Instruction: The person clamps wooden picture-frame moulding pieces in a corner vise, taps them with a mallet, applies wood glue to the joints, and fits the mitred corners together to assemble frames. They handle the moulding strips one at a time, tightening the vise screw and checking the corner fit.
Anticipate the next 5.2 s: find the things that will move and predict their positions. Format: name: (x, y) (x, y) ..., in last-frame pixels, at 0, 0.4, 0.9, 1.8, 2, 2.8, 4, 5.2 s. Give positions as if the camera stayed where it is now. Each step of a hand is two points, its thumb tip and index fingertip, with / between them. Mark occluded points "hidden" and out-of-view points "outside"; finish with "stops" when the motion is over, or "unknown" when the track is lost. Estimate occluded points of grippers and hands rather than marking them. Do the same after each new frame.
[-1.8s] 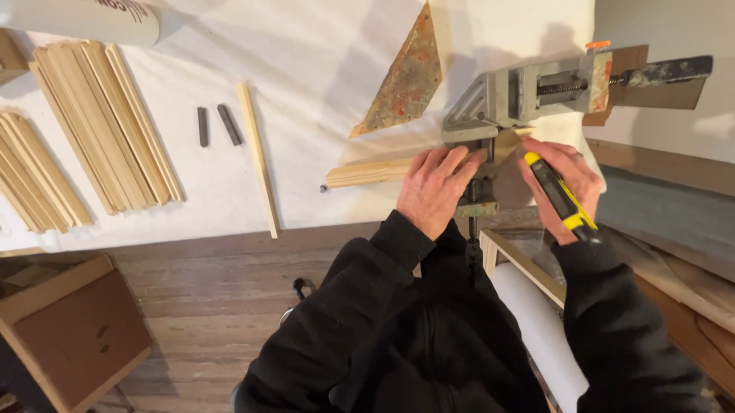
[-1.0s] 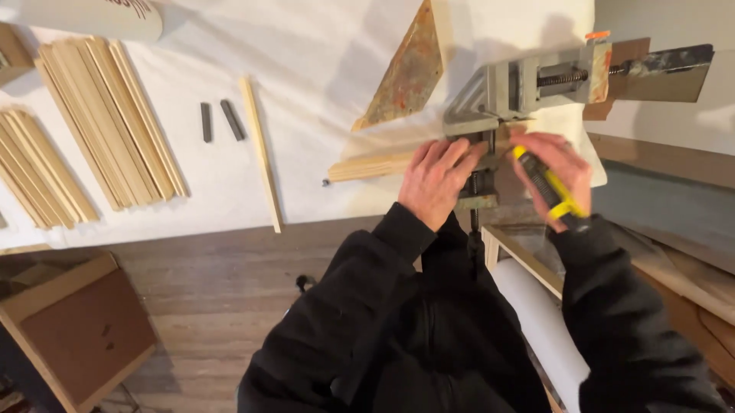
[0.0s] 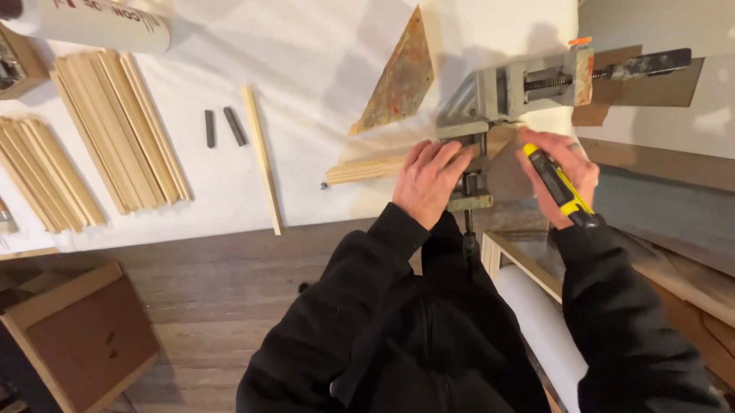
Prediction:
yellow and black utility knife: (556, 184) (621, 224) (528, 297) (325, 108) (288, 53) outside stops
bunch of pale wooden moulding strips: hidden hidden hidden hidden hidden (172, 163) (234, 210) (234, 182)
left hand: (453, 175)/(471, 148) (457, 184)/(472, 148) (417, 303)/(415, 299) (243, 334)/(249, 329) (204, 296)/(215, 296) (187, 206)/(185, 211) (57, 185)/(47, 182) (244, 191)/(249, 180)
right hand: (513, 173)/(513, 150) (552, 214)/(550, 196) (467, 293)/(458, 275) (320, 139)/(310, 88) (293, 78)/(265, 45) (172, 173)/(164, 156) (234, 221)/(238, 206) (254, 232)/(267, 193)

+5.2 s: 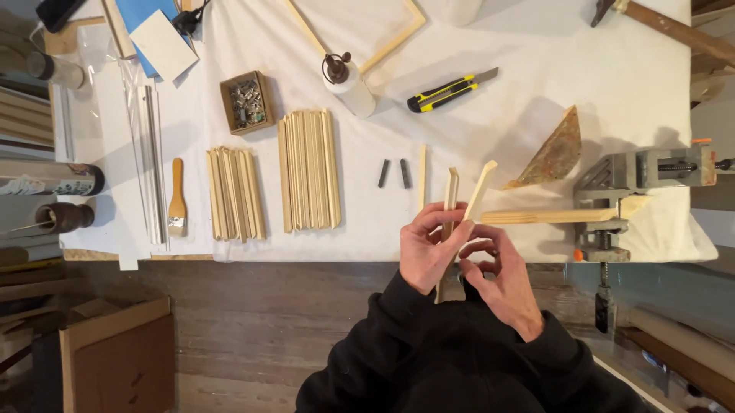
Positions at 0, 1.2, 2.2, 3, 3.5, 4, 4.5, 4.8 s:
bunch of pale wooden moulding strips: (457, 218) (493, 255) (424, 272) (438, 253) (441, 245) (431, 240) (413, 246) (410, 249)
left hand: (467, 226)/(468, 218) (494, 261)/(509, 232) (445, 275)/(442, 261) (457, 252)/(456, 233) (458, 247)/(458, 227) (462, 254)/(473, 232) (421, 255)/(418, 234) (413, 255)/(417, 237)
right hand: (457, 262)/(468, 233) (523, 246)/(526, 225) (476, 249)/(481, 230) (483, 232)/(485, 211) (485, 227)/(486, 205) (502, 223)/(498, 209) (495, 224)/(491, 211) (493, 229)/(489, 215)

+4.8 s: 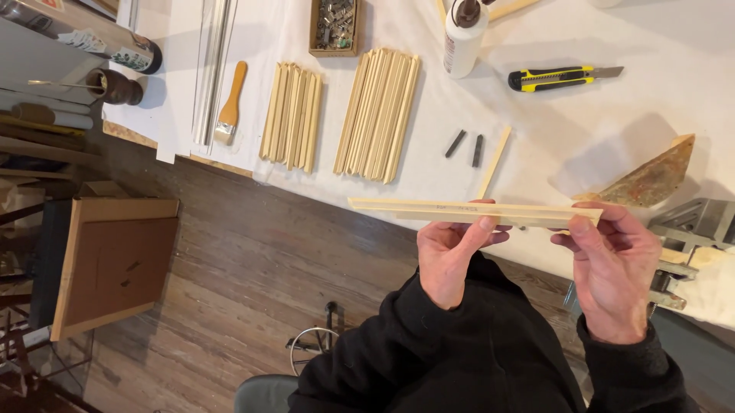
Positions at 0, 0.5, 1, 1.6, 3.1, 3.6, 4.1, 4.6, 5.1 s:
white glue bottle with brown nozzle: (464, 38) (464, 38) (464, 38) (464, 38) (464, 38) (464, 38) (438, 77) (611, 143) (653, 199)
bunch of pale wooden moulding strips: (480, 213) (476, 213) (490, 211) (501, 219) (509, 215) (440, 225) (335, 302) (380, 267) (397, 273)
left hand: (487, 219)/(494, 203) (485, 218)/(489, 204) (509, 262)/(507, 247) (527, 228)/(551, 199) (538, 218)/(551, 192) (465, 223)/(467, 201) (361, 286)/(349, 273) (409, 269)/(408, 247) (438, 279)/(442, 253)
right hand: (581, 220)/(580, 205) (578, 223)/(576, 211) (565, 223)/(575, 205) (571, 212)/(584, 192) (570, 201)/(584, 190) (557, 153)/(510, 160) (476, 67)/(434, 68) (730, 133)/(653, 102) outside/(712, 135)

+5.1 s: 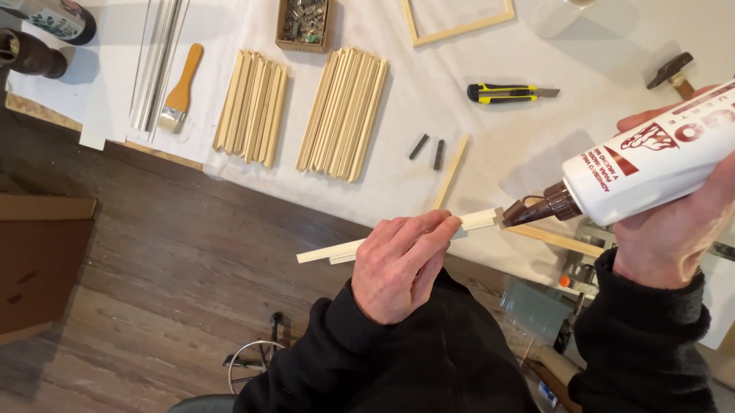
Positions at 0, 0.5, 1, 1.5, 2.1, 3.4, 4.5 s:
white glue bottle with brown nozzle: (649, 158) (686, 162) (545, 164) (538, 159) (538, 159) (654, 160) (678, 177)
bunch of pale wooden moulding strips: (404, 239) (416, 240) (413, 240) (418, 238) (431, 237) (431, 231) (440, 241)
left hand: (443, 245)/(452, 217) (452, 247)/(465, 217) (438, 250)/(472, 217) (449, 249)/(478, 217) (459, 246)/(486, 215) (456, 235)/(476, 209) (474, 254)/(507, 220)
right hand: (727, 170)/(673, 124) outside/(691, 130) (545, 160)/(525, 153) (541, 180)/(504, 174) (491, 223)/(499, 214) (692, 174)/(636, 155) outside/(698, 142)

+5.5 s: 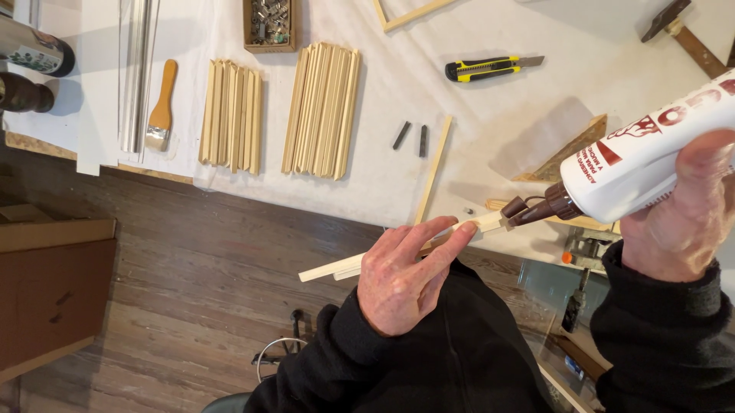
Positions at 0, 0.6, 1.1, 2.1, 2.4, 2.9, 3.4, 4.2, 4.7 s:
white glue bottle with brown nozzle: (649, 151) (646, 150) (632, 127) (439, 28) (428, 27) stops
bunch of pale wooden moulding strips: (408, 249) (407, 250) (404, 251) (304, 252) (302, 245) (417, 243) (518, 295) (542, 348) (546, 349)
left hand: (445, 258)/(471, 222) (445, 258)/(470, 222) (442, 258)/(463, 224) (339, 248)/(338, 216) (339, 241)/(338, 211) (444, 262)/(477, 232) (537, 313)/(587, 290) (560, 364)/(618, 349) (562, 363)/(623, 349)
right hand: (700, 161)/(672, 122) (695, 156)/(665, 115) (669, 131)/(706, 76) (436, 54)/(433, 41) (396, 83)/(385, 73) (550, 266)/(531, 237) (658, 327)/(646, 302) (678, 356)/(663, 327) (678, 367)/(659, 342)

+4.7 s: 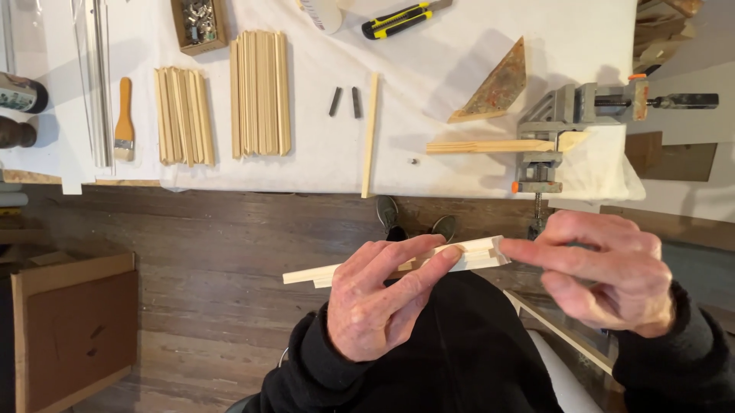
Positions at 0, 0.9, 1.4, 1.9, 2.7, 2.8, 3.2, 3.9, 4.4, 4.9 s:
bunch of pale wooden moulding strips: (400, 265) (397, 259) (401, 258) (400, 256) (387, 240) (376, 241) (379, 238) (407, 237) (418, 242) (453, 227)
left hand: (428, 279)/(455, 247) (428, 273)/(456, 235) (429, 270)/(453, 234) (430, 267)/(453, 232) (417, 250)/(437, 216) (406, 240)/(421, 212) (403, 238)/(415, 213) (430, 240)/(446, 213) (442, 240)/(461, 217) (486, 243)/(519, 217)
right hand: (550, 266)/(519, 242) (524, 294)/(509, 245) (570, 277)/(543, 222) (572, 274)/(543, 223) (588, 246)/(512, 214) (499, 239)/(464, 231) (491, 212)/(484, 204) (489, 210)/(471, 204) (491, 260)/(485, 252) (594, 258)/(569, 290)

